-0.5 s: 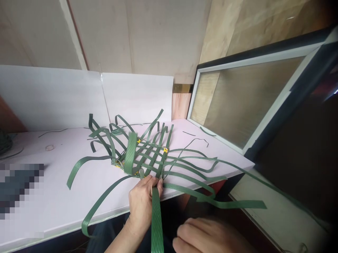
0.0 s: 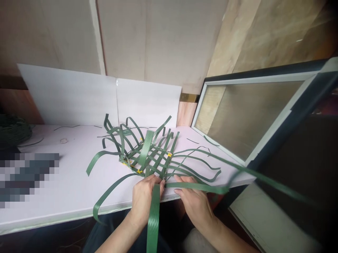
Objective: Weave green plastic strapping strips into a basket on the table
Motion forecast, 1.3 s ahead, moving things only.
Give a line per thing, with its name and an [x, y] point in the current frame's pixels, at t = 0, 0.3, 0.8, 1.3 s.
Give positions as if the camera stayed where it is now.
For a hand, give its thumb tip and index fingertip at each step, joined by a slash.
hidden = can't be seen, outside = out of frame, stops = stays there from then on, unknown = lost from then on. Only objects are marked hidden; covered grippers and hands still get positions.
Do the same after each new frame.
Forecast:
long thin green weaving strip: [252, 174] [256, 147] [246, 188] [235, 230]
left hand: [162, 180]/[161, 190] [160, 181]/[159, 191] [161, 184]/[160, 190] [162, 186]/[167, 179]
right hand: [178, 188]/[173, 176] [166, 177]/[164, 181] [163, 173]/[172, 180] [159, 172]/[170, 180]

